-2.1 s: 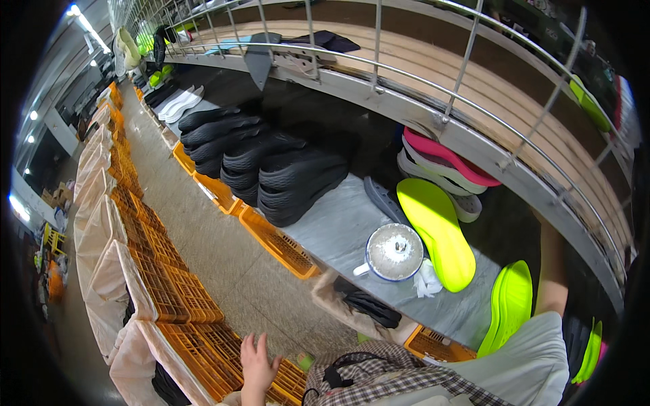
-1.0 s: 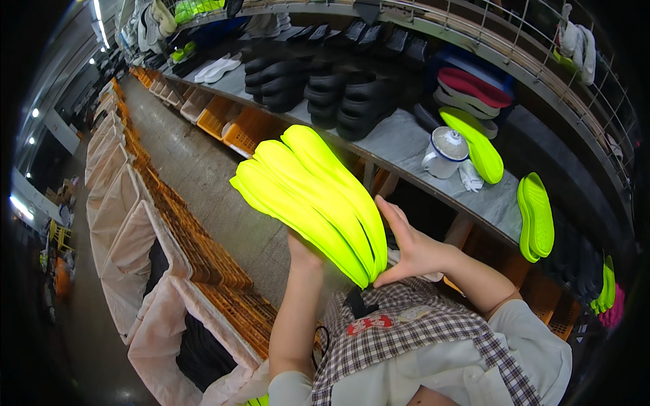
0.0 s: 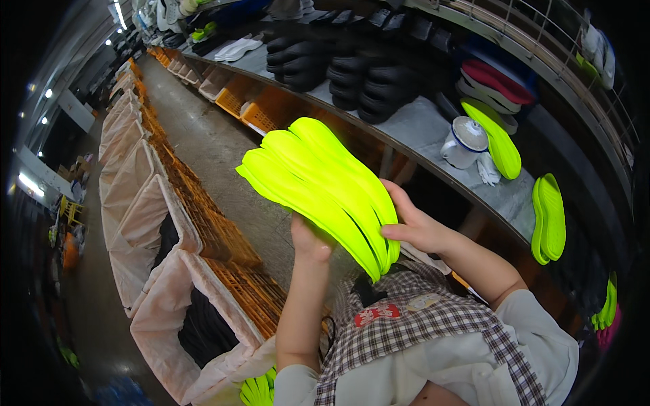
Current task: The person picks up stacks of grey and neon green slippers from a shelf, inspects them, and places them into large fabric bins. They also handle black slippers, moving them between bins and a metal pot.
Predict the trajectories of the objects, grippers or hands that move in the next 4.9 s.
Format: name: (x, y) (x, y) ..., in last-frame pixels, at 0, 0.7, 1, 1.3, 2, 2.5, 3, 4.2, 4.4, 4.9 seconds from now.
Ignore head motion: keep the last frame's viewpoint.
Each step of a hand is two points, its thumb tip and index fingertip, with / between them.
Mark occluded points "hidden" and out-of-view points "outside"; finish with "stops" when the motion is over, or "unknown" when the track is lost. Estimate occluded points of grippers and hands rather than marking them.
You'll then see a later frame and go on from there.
stack of neon green slipper soles: (325, 195) (325, 199) (320, 199) (328, 199) (341, 202) (355, 204) (352, 222) (350, 225) stops
left hand: (296, 196)/(321, 179) (294, 199)/(320, 181) (297, 202)/(316, 182) (310, 201)/(325, 181) (338, 221)/(336, 195) (358, 233)/(347, 197) (329, 209)/(324, 190) (330, 219)/(306, 199) (338, 231)/(304, 200) (342, 236)/(312, 209)
right hand: (381, 236)/(372, 182) (381, 243)/(366, 190) (380, 236)/(366, 191) (377, 235)/(369, 179) (384, 244)/(377, 178) (390, 248)/(377, 182) (399, 210)/(387, 198) (397, 229)/(382, 202) (397, 243)/(380, 206) (394, 247)/(381, 209)

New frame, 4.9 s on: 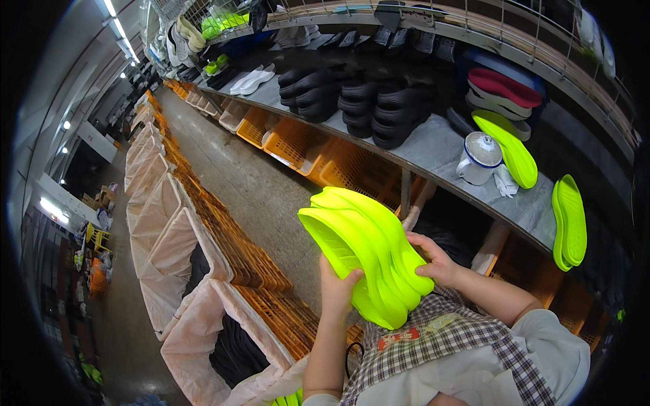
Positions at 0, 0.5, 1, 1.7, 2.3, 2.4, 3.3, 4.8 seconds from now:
stack of neon green slipper soles: (368, 256) (361, 249) (368, 247) (340, 256) (374, 240) (377, 240) (487, 229) (551, 207)
left hand: (364, 265)/(336, 240) (352, 264)/(315, 240) (369, 276)/(315, 253) (322, 248)/(339, 222) (337, 238)/(354, 215) (337, 237)/(356, 216) (475, 220)/(479, 214) (341, 272)/(342, 272)
right hand: (414, 272)/(401, 236) (412, 268)/(387, 226) (429, 261)/(383, 227) (428, 210)/(399, 205) (407, 243)/(393, 218) (412, 236)/(392, 218) (509, 260)/(489, 235) (482, 254)/(473, 256)

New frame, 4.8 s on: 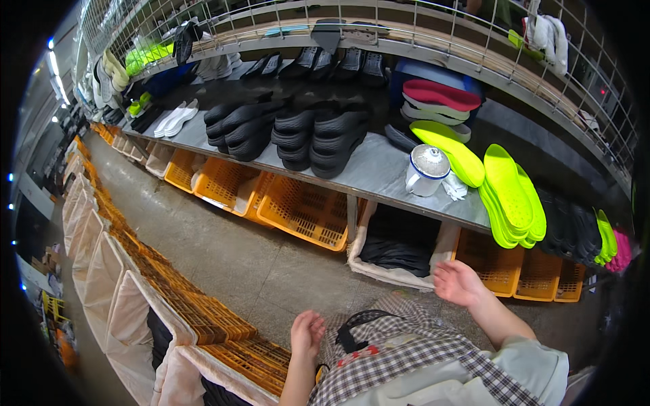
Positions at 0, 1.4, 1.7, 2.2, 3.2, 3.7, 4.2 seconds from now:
stack of black slipper soles: (374, 69) hidden hidden hidden (129, 239) (139, 236) (135, 231)
left hand: (309, 314)/(310, 313) (243, 259)/(246, 260) (239, 239)/(242, 240) (207, 247)/(209, 244) (156, 250)/(169, 237) (163, 245)/(180, 233) (167, 246)/(176, 237)
right hand: (448, 261)/(440, 265) (405, 84)/(404, 87) (394, 72)/(394, 76) (315, 117)/(324, 109) (152, 242)/(164, 225) (159, 234)/(172, 225) (170, 248)/(178, 225)

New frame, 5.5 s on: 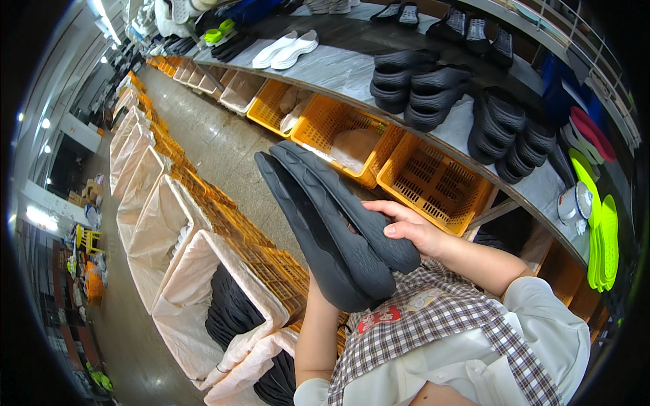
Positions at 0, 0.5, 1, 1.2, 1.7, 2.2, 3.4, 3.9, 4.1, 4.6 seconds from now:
stack of black slipper soles: (333, 225) (346, 217) (342, 214) (342, 215) (317, 242) (280, 323) (257, 338) (250, 333) (253, 337) (259, 335)
pair of black slipper soles: (535, 144) (535, 144) (530, 134) (547, 149) (397, 194) (308, 303) (284, 329) (279, 329) (279, 331) (284, 330)
left hand: (321, 230)/(335, 212) (331, 219)/(347, 202) (328, 215)/(344, 201) (330, 217)/(344, 203) (313, 242)/(325, 220) (272, 333)/(266, 314) (245, 343)/(246, 331) (247, 350)/(237, 338) (249, 353)/(239, 342) (256, 347)/(246, 339)
right hand: (386, 230)/(362, 206) (484, 175)/(492, 153) (546, 127)/(535, 138) (565, 143)/(554, 144) (430, 221)/(428, 178) (295, 291)/(292, 288) (251, 323)/(266, 306) (251, 323)/(264, 310) (254, 323)/(266, 310) (259, 323)/(266, 313)

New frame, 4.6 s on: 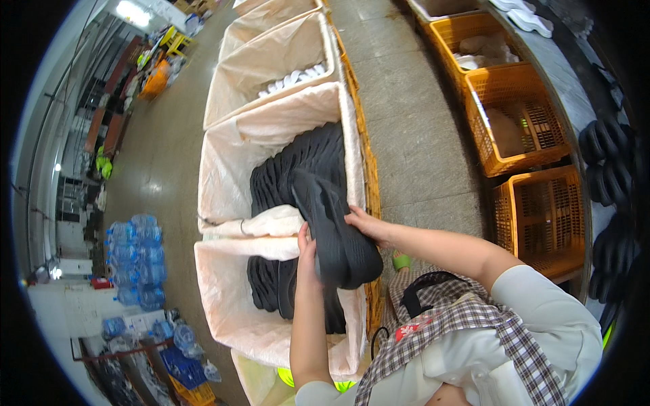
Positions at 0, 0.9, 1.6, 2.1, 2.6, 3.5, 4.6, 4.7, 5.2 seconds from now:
stack of black slipper soles: (329, 229) (445, 182) (548, 69) (550, 72) (571, 78) stops
pair of black slipper soles: (361, 244) (472, 219) (565, 58) (569, 63) (585, 64) stops
stack of black slipper soles: hidden hidden hidden hidden hidden hidden (619, 264) (602, 220) (539, 165)
left hand: (319, 240)/(309, 222) (411, 188)/(423, 178) (412, 234)/(408, 227) (418, 226)/(415, 221) (447, 209)/(445, 206) (499, 226)/(497, 224) (558, 249)/(569, 222) (583, 214)/(574, 183) (524, 157)/(534, 151)
right hand: (343, 218)/(348, 211) (470, 174)/(458, 159) (573, 81)/(565, 76) (575, 82)/(565, 89) (583, 78)/(567, 78) unknown

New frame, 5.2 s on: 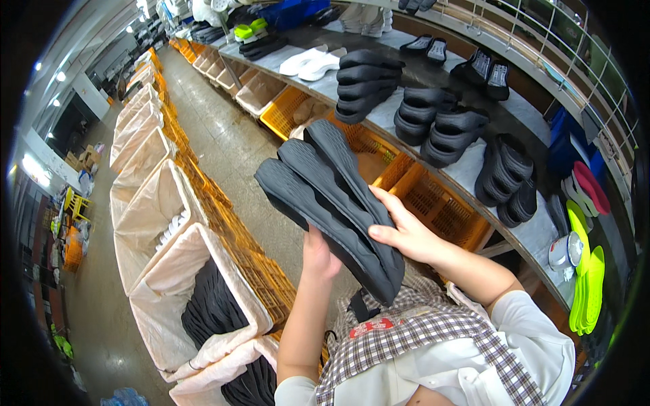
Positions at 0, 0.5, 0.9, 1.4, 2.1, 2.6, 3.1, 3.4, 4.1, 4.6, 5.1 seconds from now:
stack of black slipper soles: (333, 208) (339, 240) (331, 232) (330, 232) (351, 239) (362, 237) (367, 233) (365, 232) (369, 233) (369, 233) (350, 243)
pair of black slipper soles: (510, 160) (510, 160) (510, 160) (510, 160) (510, 160) (510, 160) (510, 160) (512, 157) (512, 153) (511, 149) (404, 219)
left hand: (309, 217)/(331, 196) (313, 231)/(342, 218) (317, 241)/(332, 222) (331, 239)/(337, 224) (338, 242)/(356, 228) (354, 244)/(369, 238) (347, 230)/(363, 222) (349, 234)/(365, 227) (355, 234)/(371, 230) (354, 240)/(372, 234) (351, 243)/(369, 237)
right hand: (367, 231)/(369, 186) (355, 228)/(351, 207) (362, 255)/(356, 218) (370, 277)/(361, 227) (391, 250)/(375, 232) (398, 253)/(385, 231) (525, 149)/(519, 151) (522, 146)/(510, 154) (519, 148)/(508, 151) (517, 143)/(509, 147) (418, 243)/(424, 208)

